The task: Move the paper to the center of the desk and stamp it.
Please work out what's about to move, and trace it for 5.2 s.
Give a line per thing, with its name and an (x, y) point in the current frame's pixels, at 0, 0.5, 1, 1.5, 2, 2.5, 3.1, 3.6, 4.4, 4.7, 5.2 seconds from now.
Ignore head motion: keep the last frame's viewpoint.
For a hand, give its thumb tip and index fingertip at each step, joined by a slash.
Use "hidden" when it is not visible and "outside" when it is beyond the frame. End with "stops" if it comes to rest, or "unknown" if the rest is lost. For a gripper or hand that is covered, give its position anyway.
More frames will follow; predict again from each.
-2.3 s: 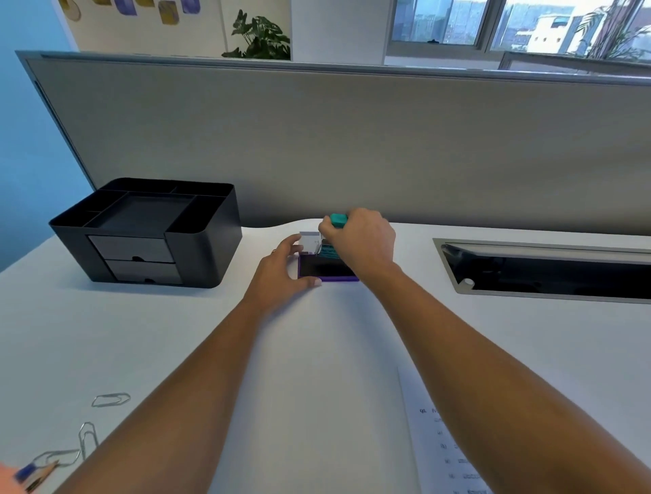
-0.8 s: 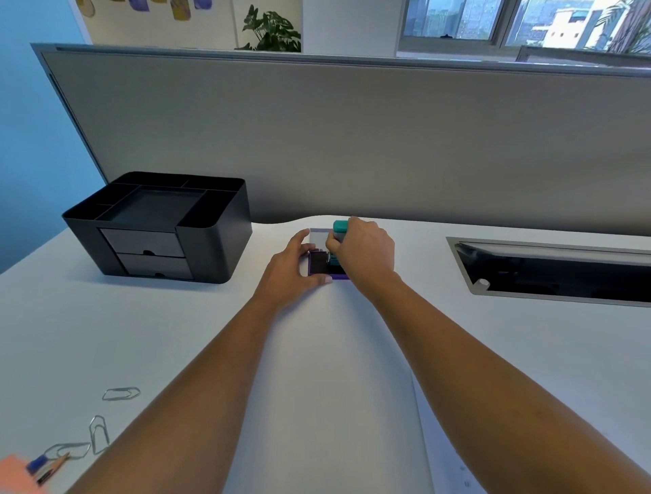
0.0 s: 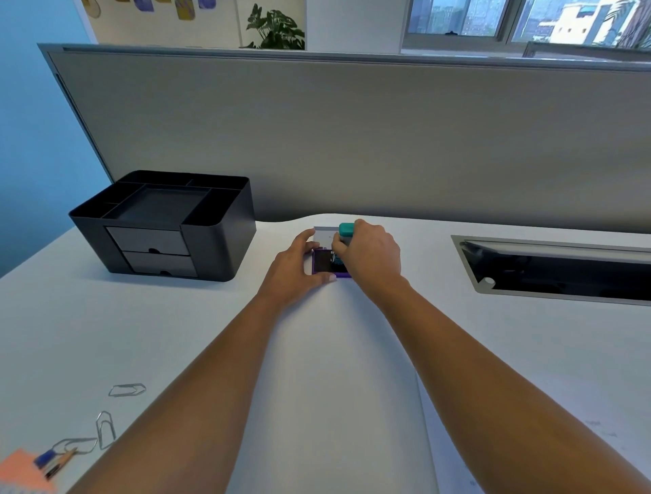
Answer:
teal-handled rubber stamp: (345, 238) (345, 236) (343, 233) (342, 232) (345, 238) (366, 290) outside hidden hidden outside outside
purple ink pad with grey lid: (329, 263) (331, 263) (335, 264) (335, 264) (342, 260) stops
left hand: (337, 275)/(313, 229) (337, 274)/(313, 230) (337, 274)/(313, 229) (336, 275)/(312, 229) (334, 285)/(307, 241) (338, 374)/(315, 314) outside outside outside outside outside
right hand: (336, 232)/(353, 228) (338, 230)/(353, 228) (336, 224)/(353, 220) (338, 224)/(353, 223) (337, 232)/(353, 228) (358, 279)/(374, 276) outside unknown

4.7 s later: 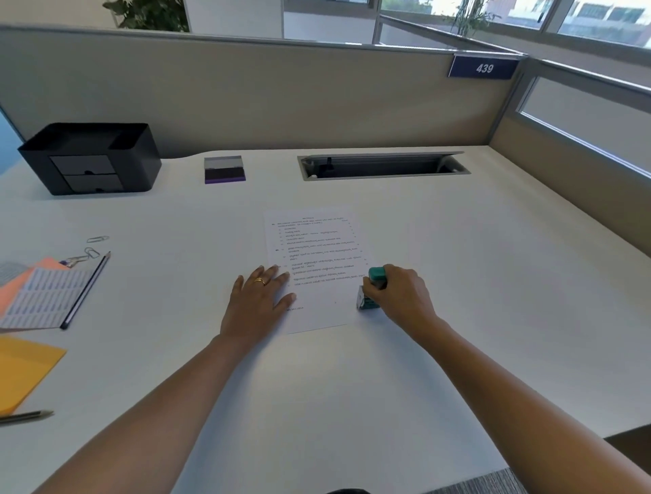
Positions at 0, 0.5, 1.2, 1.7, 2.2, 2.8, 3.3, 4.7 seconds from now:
teal-handled rubber stamp: (371, 287) (371, 286) (374, 290) (373, 289) (372, 288) (372, 286) (371, 282) (243, 211)
left hand: (290, 292)/(286, 268) (291, 291)/(285, 267) (290, 292)/(285, 268) (290, 292)/(285, 268) (294, 293)/(285, 269) (294, 292)/(284, 269) (294, 295)/(285, 269) (200, 238)/(200, 247)
right hand: (366, 278)/(383, 291) (366, 276)/(383, 285) (368, 284)/(385, 294) (367, 284)/(383, 291) (366, 282)/(381, 289) (365, 279)/(380, 286) (368, 272)/(384, 281) (242, 201)/(248, 212)

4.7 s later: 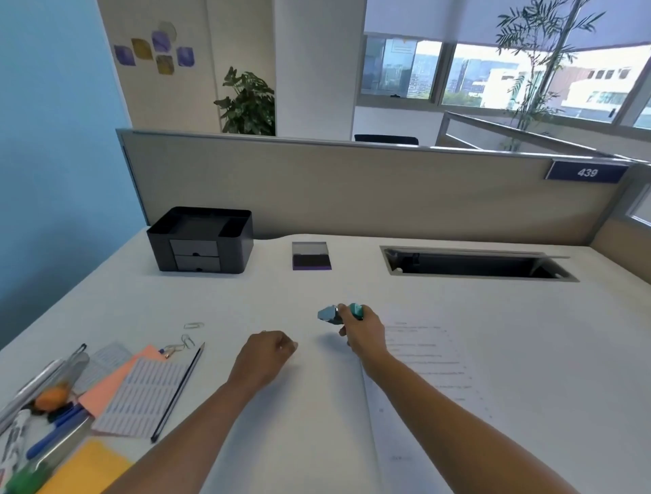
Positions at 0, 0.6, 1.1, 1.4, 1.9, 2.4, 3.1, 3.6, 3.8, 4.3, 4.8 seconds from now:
teal-handled rubber stamp: (340, 314) (347, 257) (344, 253) (346, 252) (347, 252) (353, 251) (353, 253) (329, 253) (326, 255) stops
left hand: (293, 340)/(291, 348) (290, 259)/(288, 267) (288, 238)/(290, 234) (290, 244)/(294, 242) (289, 235)/(294, 235) (294, 240)/(302, 240) (303, 266)/(302, 256) stops
right hand: (342, 304)/(343, 315) (346, 254)/(348, 262) (345, 247)/(348, 256) (346, 247)/(349, 255) (347, 245)/(349, 254) (353, 245)/(356, 253) (351, 251)/(356, 253) (330, 249)/(334, 253) (323, 253)/(330, 259) (320, 259)/(327, 258) (320, 256)/(329, 253)

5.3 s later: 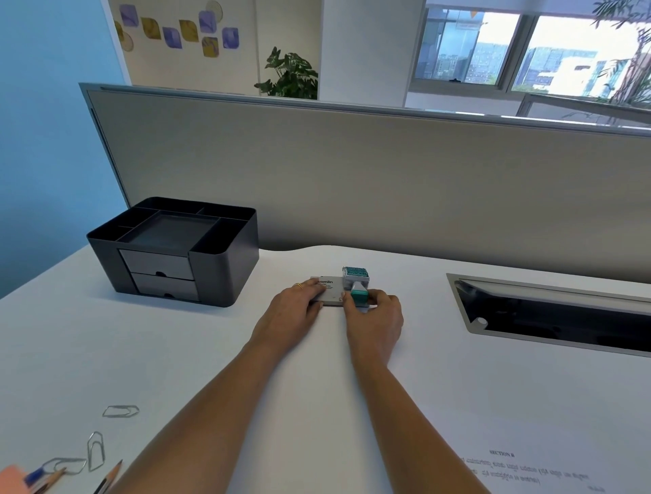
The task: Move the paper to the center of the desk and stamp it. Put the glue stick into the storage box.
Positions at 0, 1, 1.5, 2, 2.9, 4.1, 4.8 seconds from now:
left hand: (319, 297)/(325, 279) (319, 298)/(319, 275) (305, 315)/(294, 291) (288, 411)/(281, 367) outside outside outside
right hand: (350, 290)/(366, 288) (343, 299)/(374, 287) (333, 325)/(382, 301) (304, 408)/(325, 369) outside outside outside

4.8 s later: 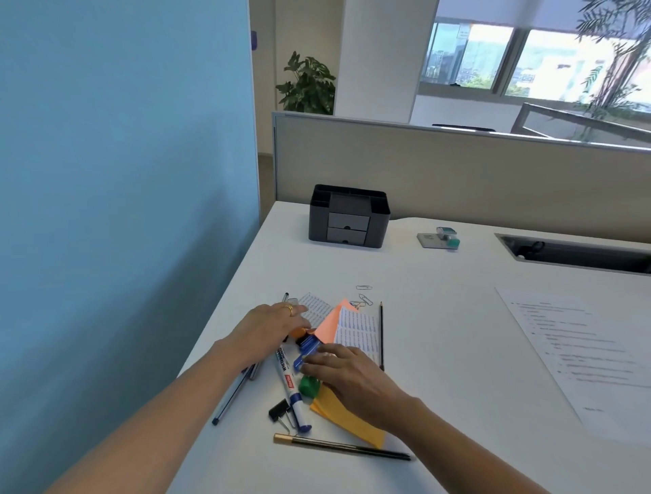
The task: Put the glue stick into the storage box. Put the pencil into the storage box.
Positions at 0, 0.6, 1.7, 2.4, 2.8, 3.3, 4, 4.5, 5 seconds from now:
clear glue stick with orange cap: (296, 326) (296, 295) (371, 188) hidden hidden hidden hidden hidden hidden
clear glue stick with green cap: (311, 384) (320, 350) (395, 227) (399, 201) (384, 200) (373, 214) (375, 210) hidden hidden
left hand: (284, 323)/(315, 312) (300, 298)/(301, 281) (372, 179)/(369, 175) (377, 204)/(379, 198) (374, 201)/(377, 200) (369, 193)/(375, 200) (365, 196)/(373, 194) (340, 247)/(342, 243) (282, 298)/(285, 293)
right hand: (321, 371)/(296, 358) (319, 352)/(311, 333) (392, 224)/(401, 210) (398, 197)/(409, 189) (378, 200)/(388, 190) (378, 204)/(378, 216) (394, 215)/(387, 213) (379, 281)/(375, 276) (370, 331)/(377, 308)

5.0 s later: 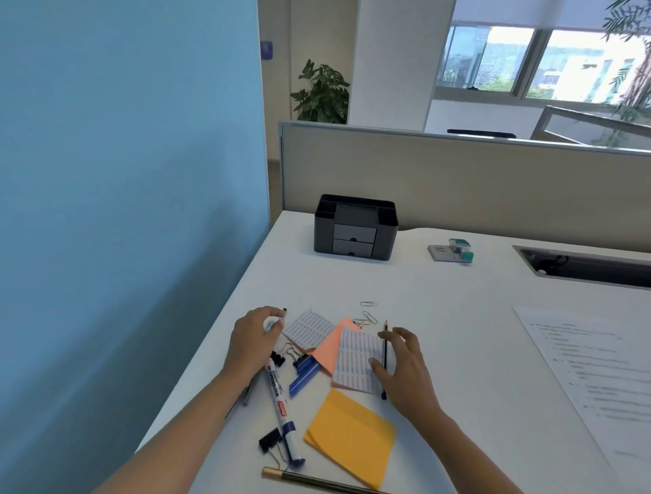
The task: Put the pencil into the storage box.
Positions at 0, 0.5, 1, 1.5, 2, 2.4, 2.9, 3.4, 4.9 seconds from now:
black and silver striped pencil: (386, 359) (389, 352) (402, 380) (398, 390) (401, 362) (359, 372) (358, 368) (345, 325) (331, 199)
black and gold pencil: (323, 484) (323, 484) (323, 484) (361, 493) (340, 389) (348, 391) (354, 382) (339, 317) (324, 188)
left hand: (279, 317)/(283, 311) (247, 353)/(253, 343) (339, 440)/(335, 429) (358, 469)/(357, 454) (342, 374)/(352, 360) (353, 380)/(361, 368) (357, 387)/(358, 356) (348, 326)/(344, 304) (334, 234)/(327, 206)
right hand: (372, 354)/(380, 329) (381, 378)/(382, 364) (401, 405)/(407, 386) (396, 416)/(397, 415) (394, 404)/(393, 393) (359, 410)/(357, 402) (359, 403)/(348, 385) (342, 345)/(338, 336) (335, 195)/(338, 197)

